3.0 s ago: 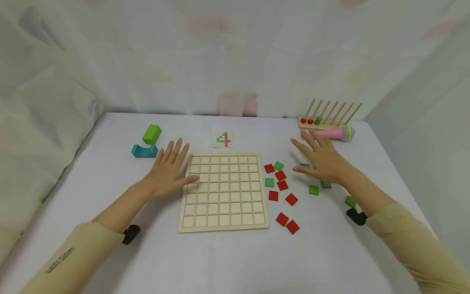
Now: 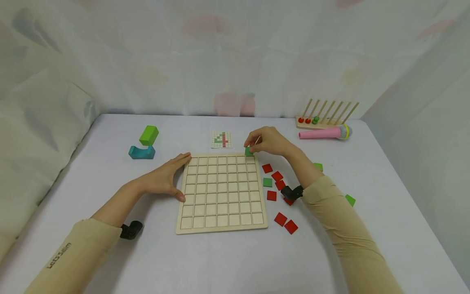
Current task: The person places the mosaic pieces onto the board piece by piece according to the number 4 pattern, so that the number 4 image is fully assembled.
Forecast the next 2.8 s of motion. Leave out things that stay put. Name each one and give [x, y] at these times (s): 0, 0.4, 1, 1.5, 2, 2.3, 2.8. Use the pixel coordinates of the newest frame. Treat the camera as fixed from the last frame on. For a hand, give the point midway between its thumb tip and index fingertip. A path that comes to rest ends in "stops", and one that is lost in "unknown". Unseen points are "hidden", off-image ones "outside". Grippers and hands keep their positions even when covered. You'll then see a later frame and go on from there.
green square mosaic tile: [249, 152] [238, 152] [233, 157] stops
right hand: [242, 149] [231, 150] [224, 156] [224, 158] [224, 158] [225, 158] [234, 149]

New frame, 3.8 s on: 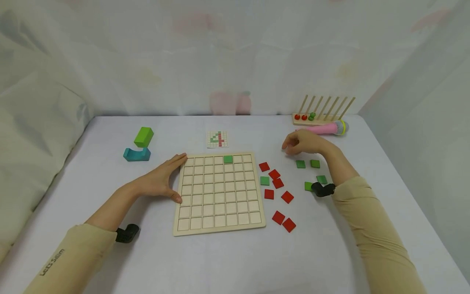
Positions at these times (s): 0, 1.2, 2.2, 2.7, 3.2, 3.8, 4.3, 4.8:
green square mosaic tile: [300, 164] [300, 165] [299, 165] [283, 157] [258, 153] [235, 150] [222, 152] [219, 165]
right hand: [281, 151] [295, 166] [294, 165] [277, 156] [252, 152] [228, 149] [215, 151] [212, 162]

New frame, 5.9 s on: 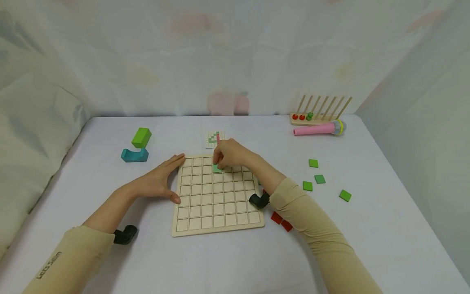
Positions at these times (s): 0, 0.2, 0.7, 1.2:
right hand: [210, 167] [210, 167] [212, 163] [233, 154]

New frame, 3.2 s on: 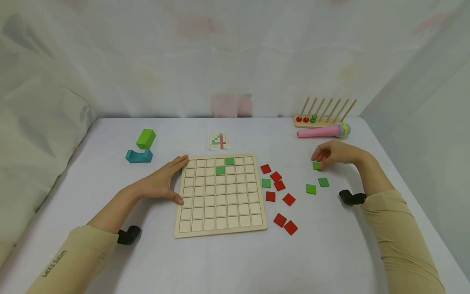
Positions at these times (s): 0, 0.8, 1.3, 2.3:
lime green square mosaic tile: [316, 166] [316, 165] [313, 163] [275, 157]
right hand: [312, 165] [312, 166] [309, 163] [270, 157]

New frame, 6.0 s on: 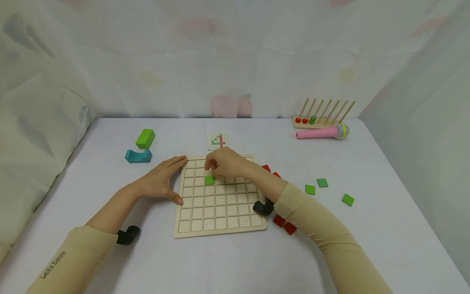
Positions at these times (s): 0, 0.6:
right hand: [204, 173] [232, 161]

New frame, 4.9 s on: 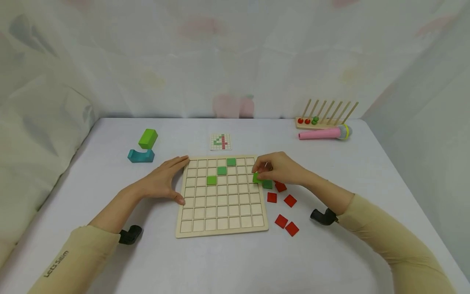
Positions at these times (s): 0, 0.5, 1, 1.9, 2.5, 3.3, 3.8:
lime green square mosaic tile: [257, 178] [235, 179] [212, 184] [201, 191] stops
right hand: [250, 177] [229, 178] [205, 182] [195, 188] [194, 188] [195, 189] [198, 182]

